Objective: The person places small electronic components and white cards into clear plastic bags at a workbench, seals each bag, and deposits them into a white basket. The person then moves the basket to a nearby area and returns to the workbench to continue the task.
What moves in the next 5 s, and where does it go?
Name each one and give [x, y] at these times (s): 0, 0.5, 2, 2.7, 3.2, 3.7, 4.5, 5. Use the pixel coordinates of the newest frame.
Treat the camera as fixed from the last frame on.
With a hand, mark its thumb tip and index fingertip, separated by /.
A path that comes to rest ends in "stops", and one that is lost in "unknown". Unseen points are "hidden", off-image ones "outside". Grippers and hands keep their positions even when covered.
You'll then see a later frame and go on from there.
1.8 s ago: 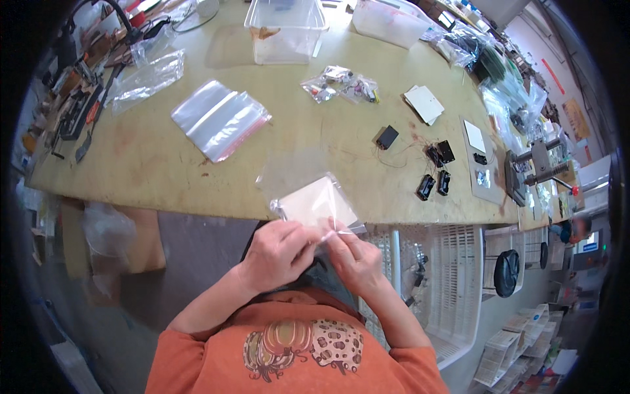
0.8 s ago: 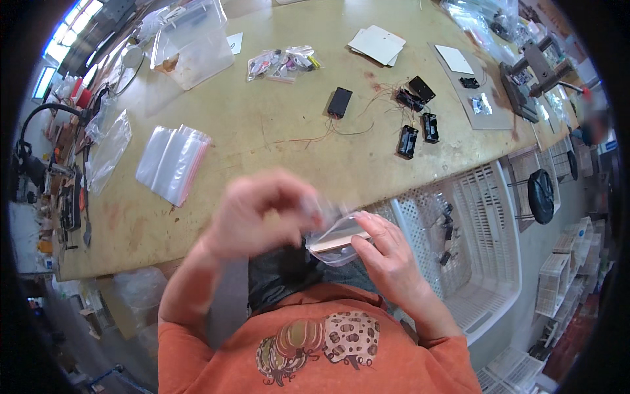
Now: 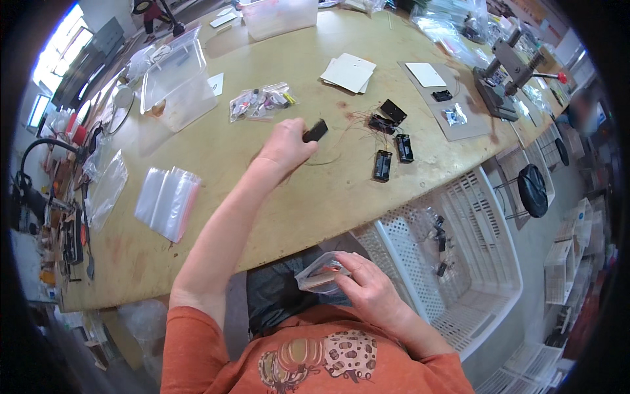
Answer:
clear zip bag: [323, 273] [314, 274] [295, 305] [305, 295] [461, 232] hidden hidden hidden
white card: [321, 281] [315, 280] hidden hidden [459, 236] hidden hidden hidden
small packet of components: [333, 269] [320, 268] hidden hidden hidden hidden hidden hidden
black battery holder: [315, 131] [268, 223] hidden hidden hidden hidden hidden hidden
clear zip bag: hidden hidden hidden hidden hidden hidden [240, 229] [263, 243]
clear zip bag: hidden hidden hidden hidden hidden hidden [214, 212] [219, 233]
left hand: [318, 143]/[304, 136] [283, 243]/[276, 221] [255, 304]/[274, 306] [298, 291]/[295, 293] [188, 217]/[181, 222] [171, 201]/[165, 204] [236, 236]/[232, 242] [203, 221]/[197, 206]
right hand: [346, 285]/[344, 276] [336, 286]/[336, 277] [331, 294]/[327, 285] [317, 287]/[314, 282] [491, 246]/[492, 239] [375, 248]/[370, 242] [269, 247]/[272, 252] [289, 244]/[288, 254]

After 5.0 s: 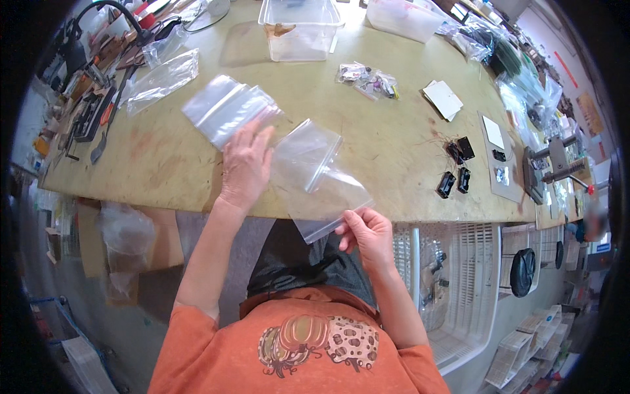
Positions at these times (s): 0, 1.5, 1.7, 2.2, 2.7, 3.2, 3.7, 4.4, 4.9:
clear zip bag: [323, 200] [345, 157] [340, 157] [337, 157] [337, 164] [330, 169] [358, 171] [358, 155] [356, 154]
white card: hidden [444, 97] [440, 98] [430, 150] [362, 224] [364, 197] [367, 187] [364, 158] [362, 162]
black battery holder: [445, 184] [445, 184] [445, 184] [445, 184] [445, 184] [445, 184] [445, 184] [445, 182] [372, 207]
left hand: [270, 153]/[276, 135] [328, 197]/[332, 193] [329, 200]/[332, 196] [331, 194]/[330, 192] [336, 204]/[336, 202] [339, 205]/[351, 198] [362, 213]/[371, 208] [342, 191]/[341, 190] [345, 187]/[345, 182]
right hand: [348, 211]/[342, 220] [426, 123]/[448, 101] [432, 117]/[454, 93] [428, 185]/[447, 145] [365, 255]/[381, 212] [347, 224]/[377, 191] [369, 224]/[372, 217] [438, 189]/[452, 185] [378, 222]/[389, 211]

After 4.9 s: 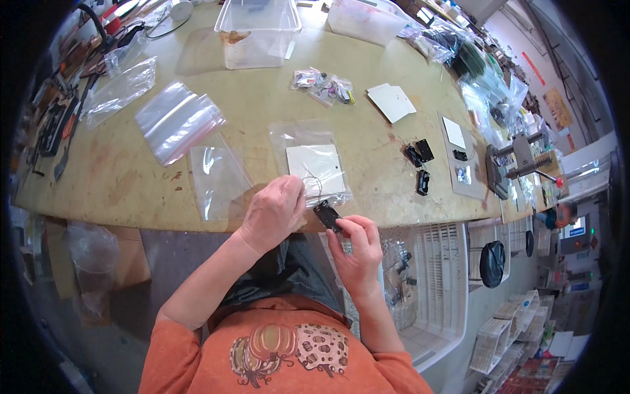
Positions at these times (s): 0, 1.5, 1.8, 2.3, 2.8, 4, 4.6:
clear zip bag: [310, 163] [345, 264] [321, 265] [326, 257] [316, 264] [331, 275] hidden
clear zip bag: [219, 177] [219, 177] [219, 177] [219, 177] [219, 177] [219, 177] [232, 174]
white card: [316, 170] [342, 269] [321, 269] [328, 260] [315, 272] hidden hidden
black battery holder: [328, 216] [357, 262] [332, 262] [341, 253] [329, 266] hidden hidden
small packet of components: [306, 79] [306, 79] [306, 79] [317, 137] [308, 263] hidden hidden
left hand: [300, 196]/[299, 192] [325, 254]/[328, 250] [307, 112]/[315, 97] [304, 148]/[308, 142] [303, 275]/[309, 259] [305, 270]/[304, 271] [206, 185]/[202, 183]
right hand: [335, 231]/[346, 218] [365, 283]/[361, 272] [342, 281]/[340, 271] [345, 274]/[346, 264] [331, 286]/[331, 274] [363, 263]/[362, 259] [398, 259]/[395, 252]

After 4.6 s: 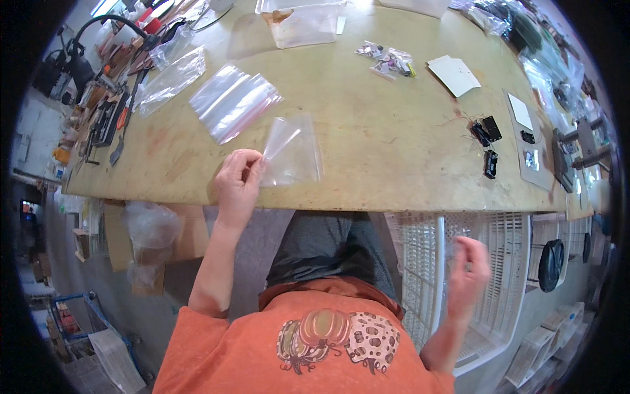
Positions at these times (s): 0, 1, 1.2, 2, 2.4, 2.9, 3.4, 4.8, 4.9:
clear zip bag: [290, 151] [346, 170] [347, 172] [338, 152] [343, 136] [343, 141] [347, 138] [334, 130] [334, 128]
white card: hidden hidden hidden [454, 75] [454, 75] [451, 74] [362, 224] [365, 184] [366, 182]
left hand: [264, 162]/[259, 159] [314, 136]/[317, 138] [325, 165]/[325, 150] [342, 194]/[341, 190] [324, 185]/[331, 178] [329, 184]/[334, 178] [333, 181]/[336, 178] [335, 171]/[332, 169] [335, 170]/[332, 168]
right hand: [461, 249]/[459, 240] [369, 209]/[364, 214] [367, 201]/[365, 208] [366, 201]/[377, 191] [427, 120]/[442, 99] [463, 81]/[477, 68] [373, 259]/[378, 212] [363, 210]/[381, 174] [362, 210]/[381, 174]

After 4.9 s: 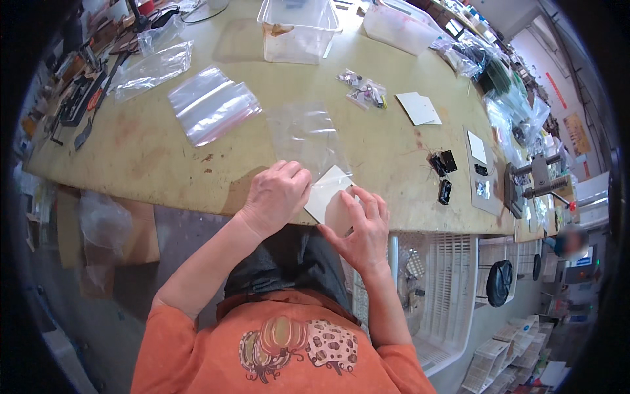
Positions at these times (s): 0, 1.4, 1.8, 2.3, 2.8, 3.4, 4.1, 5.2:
clear zip bag: [309, 146] [313, 171] [314, 163] [311, 158] [313, 162] [311, 163] [308, 163] [351, 258]
white card: [333, 199] [335, 205] [315, 164] [315, 164] [315, 166] [314, 167] [313, 167] [345, 240]
black battery holder: [445, 191] [445, 191] [445, 191] [461, 194] [482, 171] [445, 148] [386, 188] [360, 278]
tangled black battery holders: [443, 163] [443, 163] [443, 163] [442, 164] [430, 184] [400, 155] stops
left hand: [304, 185]/[302, 183] [314, 211]/[319, 204] [311, 197]/[316, 194] [313, 196]/[316, 194] [314, 197]/[318, 194] [315, 194]/[318, 192] [314, 191]/[318, 188] [346, 268]/[365, 258]
right hand: [325, 225]/[346, 193] [316, 251]/[321, 248] [402, 209]/[405, 214] [460, 203]/[460, 203] [474, 173]/[476, 170] [445, 161]/[447, 159] [399, 197]/[400, 193] [369, 285]/[369, 268]

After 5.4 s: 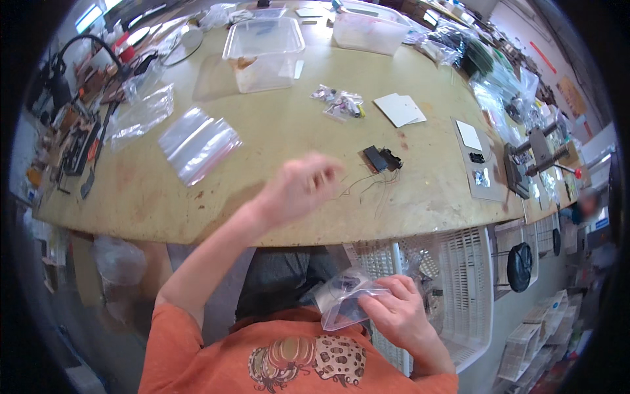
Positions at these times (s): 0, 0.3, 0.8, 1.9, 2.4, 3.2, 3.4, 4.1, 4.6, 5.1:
clear zip bag: [346, 298] [345, 295] [344, 280] [333, 287] [318, 281] [464, 265] hidden hidden hidden hidden
white card: [343, 294] [342, 292] [344, 277] hidden hidden hidden hidden hidden hidden hidden
small packet of components: [324, 94] [330, 97] [285, 132] [332, 285] hidden hidden hidden hidden hidden hidden
clear zip bag: hidden hidden hidden hidden hidden hidden [192, 136] [181, 138] [286, 204] [284, 206]
left hand: [330, 188]/[339, 170] [327, 109]/[328, 88] [291, 139]/[292, 133] [305, 289]/[310, 287] [294, 281]/[303, 273] [276, 231]/[273, 231] [208, 157]/[204, 153] [177, 149]/[181, 152] [288, 231]/[285, 230] [290, 245]/[289, 242]
right hand: [367, 310]/[363, 297] [364, 309]/[360, 300] [365, 298]/[366, 287] [347, 296]/[347, 288] [346, 282]/[345, 278] [498, 292]/[501, 282] [489, 284]/[494, 272] [341, 256]/[335, 251] [297, 237]/[292, 242] [296, 241]/[293, 248]

